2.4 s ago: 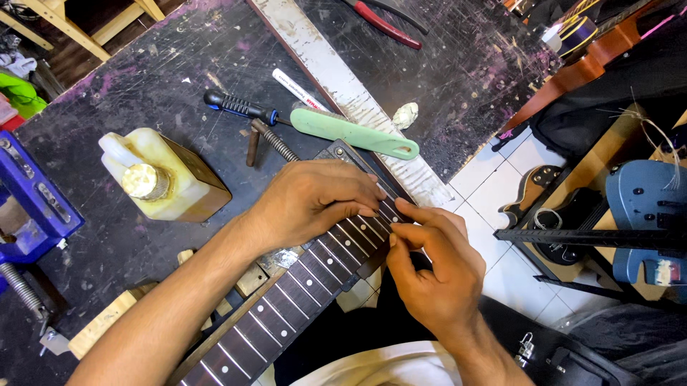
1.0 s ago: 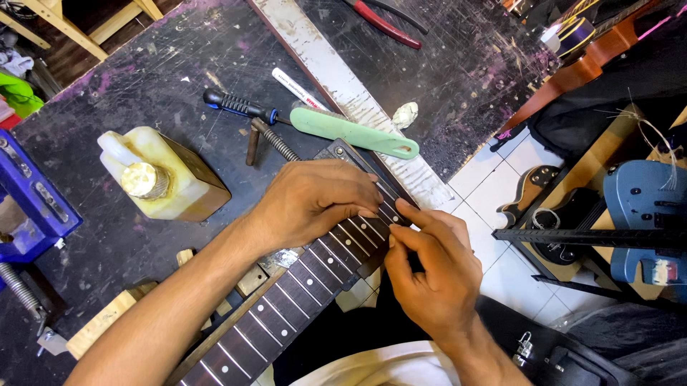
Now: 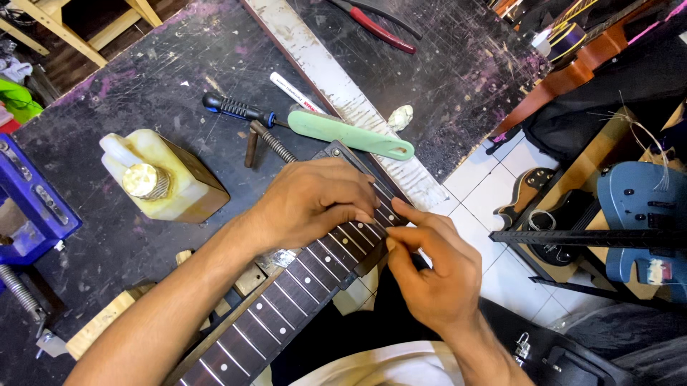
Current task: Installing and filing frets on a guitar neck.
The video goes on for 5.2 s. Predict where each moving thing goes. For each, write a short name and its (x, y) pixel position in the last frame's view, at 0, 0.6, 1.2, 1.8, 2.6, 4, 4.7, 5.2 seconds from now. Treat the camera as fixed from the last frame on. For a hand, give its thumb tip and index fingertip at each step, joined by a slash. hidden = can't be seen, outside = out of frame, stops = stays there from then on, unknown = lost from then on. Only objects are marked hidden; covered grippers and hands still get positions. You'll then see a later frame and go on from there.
small grey metal blade: (380, 228) (378, 219) (370, 216) (368, 219) (365, 210) (363, 206) (371, 212) (372, 213)
left hand: (372, 210)/(370, 218) (367, 204)/(367, 211) (360, 204)/(363, 206) (360, 201)/(362, 207) (357, 195)/(359, 199) (356, 194)/(356, 199) (359, 201)/(363, 200) (356, 173)/(370, 183)
right hand: (398, 234)/(391, 240) (396, 229)/(390, 226) (386, 224)/(381, 222) (388, 225)/(379, 222) (379, 216)/(374, 216) (381, 216)/(372, 212) (389, 218)/(381, 213) (391, 221)/(383, 216)

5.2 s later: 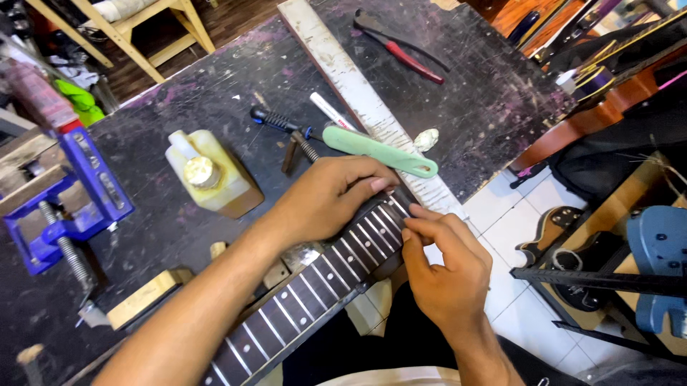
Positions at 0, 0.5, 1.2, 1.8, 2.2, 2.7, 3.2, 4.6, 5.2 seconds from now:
left hand: (384, 179)/(396, 190) (388, 209)/(390, 207) (389, 207)/(387, 213) (388, 203)/(387, 203) (386, 194)/(389, 201) (383, 196)/(390, 199) (384, 201)/(387, 206) (367, 178)/(389, 195) (368, 180)/(388, 196)

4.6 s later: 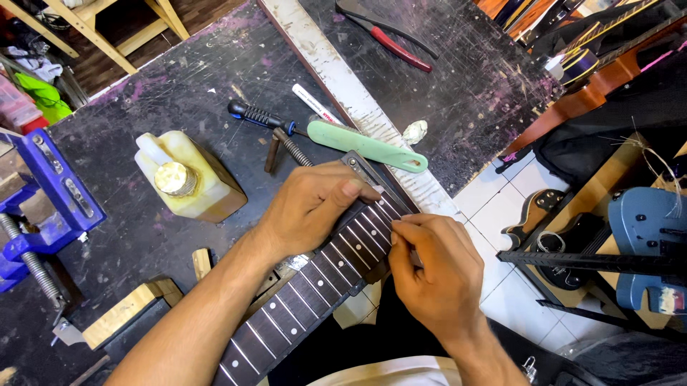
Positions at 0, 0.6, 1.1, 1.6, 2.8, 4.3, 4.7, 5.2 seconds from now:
small grey metal blade: (388, 218) (385, 220) (376, 212) (375, 211) (376, 211) (375, 207) (379, 213) (379, 214)
left hand: (355, 182)/(379, 197) (357, 184)/(378, 198) (368, 201)/(372, 200) (372, 199)/(374, 201) (367, 197)/(370, 201) (366, 198)/(368, 199) (371, 198)/(373, 201) (363, 189)/(375, 186)
right hand: (402, 230)/(396, 228) (400, 235)/(390, 228) (390, 219)/(381, 221) (391, 216)/(378, 217) (390, 220)/(380, 220) (396, 219)/(383, 222) stops

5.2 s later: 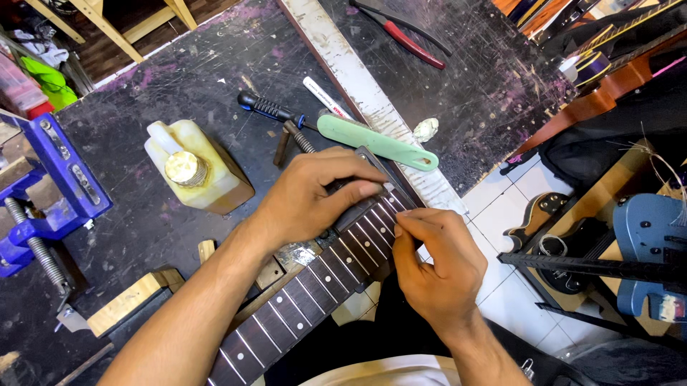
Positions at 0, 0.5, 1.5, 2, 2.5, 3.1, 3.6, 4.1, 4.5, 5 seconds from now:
left hand: (375, 185)/(386, 183) (320, 214)/(327, 224) (370, 203)/(379, 201) (368, 195)/(377, 198) (369, 194)/(376, 198) (369, 198)/(376, 199) (371, 201)/(374, 203) (337, 200)/(362, 193) (342, 204)/(374, 190) (339, 204)/(371, 194)
right hand: (407, 219)/(398, 218) (403, 222)/(396, 223) (397, 220)/(393, 217) stops

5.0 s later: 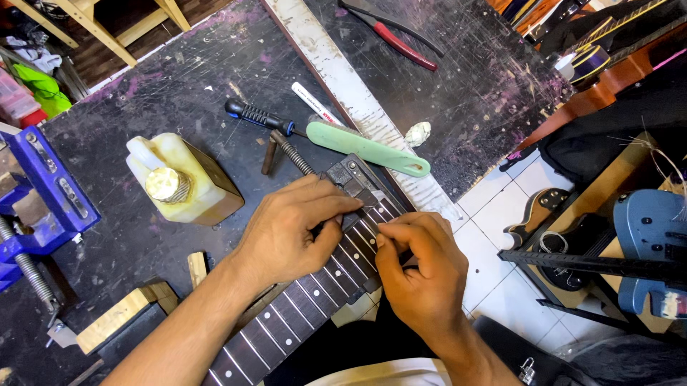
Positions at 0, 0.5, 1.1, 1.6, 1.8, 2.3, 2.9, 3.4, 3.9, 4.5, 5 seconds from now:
small grey metal blade: (371, 227) (373, 227) (373, 227) (387, 227) (390, 226) (386, 235) (371, 232) hidden hidden hidden hidden
left hand: (327, 216)/(360, 205) (327, 217)/(361, 206) (326, 218)/(360, 206) (326, 207)/(355, 188) (329, 209)/(359, 195) (375, 233)/(371, 230) (352, 198)/(369, 190) stops
right hand: (386, 232)/(383, 231) (388, 234)/(384, 234) (389, 234)/(383, 233) (405, 236)/(401, 233) (409, 236)/(404, 232) (405, 243)/(399, 235) (385, 238)/(378, 228) (381, 235)/(372, 230) (374, 247)/(365, 229) (385, 260)/(374, 237) (399, 282)/(388, 253)

